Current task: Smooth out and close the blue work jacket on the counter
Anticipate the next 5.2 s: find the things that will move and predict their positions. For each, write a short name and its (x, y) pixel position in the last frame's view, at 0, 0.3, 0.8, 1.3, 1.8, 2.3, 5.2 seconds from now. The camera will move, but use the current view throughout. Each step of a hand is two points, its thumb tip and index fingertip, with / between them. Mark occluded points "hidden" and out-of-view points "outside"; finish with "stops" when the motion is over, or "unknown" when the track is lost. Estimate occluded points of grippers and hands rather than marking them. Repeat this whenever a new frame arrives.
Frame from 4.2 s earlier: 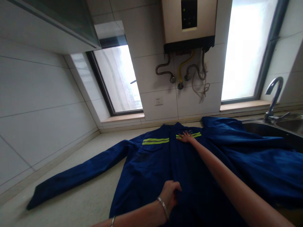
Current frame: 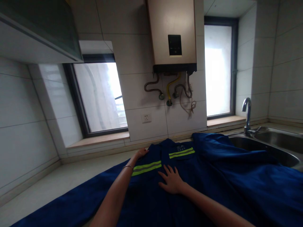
blue work jacket with reflective stripes: (169, 194) (170, 195) (171, 193) (171, 197) (170, 200) (170, 221) hidden
left hand: (147, 152)/(147, 154) (146, 151)/(148, 149) (148, 150)/(150, 148) (160, 155)/(160, 151) (148, 166)/(145, 160) (138, 182)/(137, 174) unknown

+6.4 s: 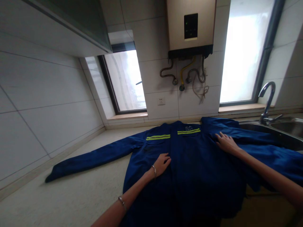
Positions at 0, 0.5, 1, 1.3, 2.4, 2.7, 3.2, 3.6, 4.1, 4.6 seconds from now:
blue work jacket with reflective stripes: (176, 170) (176, 173) (179, 177) (180, 179) (181, 179) stops
left hand: (171, 159)/(172, 159) (172, 167)/(169, 153) (182, 176)/(183, 159) (184, 183)/(180, 180) (176, 203)/(179, 201) (179, 174)/(180, 172) (186, 187)/(192, 180) (187, 192)/(192, 185) (191, 203)/(195, 196) (188, 198)/(190, 195)
right hand: (216, 142)/(215, 135) outside/(185, 225) (216, 222)/(209, 203) (232, 204)/(218, 191) (229, 182)/(228, 173) (219, 189)/(215, 180) (211, 198)/(203, 190) (215, 201)/(205, 193) (213, 199)/(206, 192) (213, 201)/(206, 196)

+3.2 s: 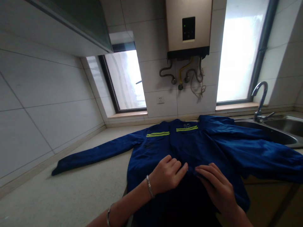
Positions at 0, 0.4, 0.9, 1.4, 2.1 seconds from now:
left hand: (182, 170)/(187, 165) (183, 173)/(187, 169) (186, 181)/(189, 176) (184, 178)/(186, 176) (196, 194)/(191, 184)

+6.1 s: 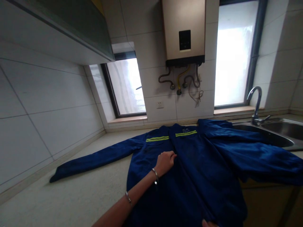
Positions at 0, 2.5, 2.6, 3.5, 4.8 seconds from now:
blue work jacket with reflective stripes: (180, 172) (181, 170) (182, 171) (181, 171) (180, 161)
left hand: (176, 156)/(176, 159) (182, 160)/(182, 162) (183, 166)/(182, 167) (184, 165)/(183, 168) (169, 133)/(169, 133)

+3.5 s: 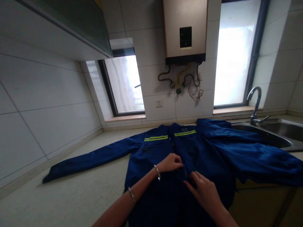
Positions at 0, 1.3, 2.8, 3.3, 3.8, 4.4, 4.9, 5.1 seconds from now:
blue work jacket with reflective stripes: (180, 172) (179, 161) (179, 172) stops
left hand: (183, 166)/(182, 169) (168, 133)/(168, 132) (180, 141)/(171, 135) (168, 140)/(168, 139) (177, 139)/(175, 138) (188, 191)/(195, 181) (183, 180)/(187, 177) (186, 180)/(185, 179)

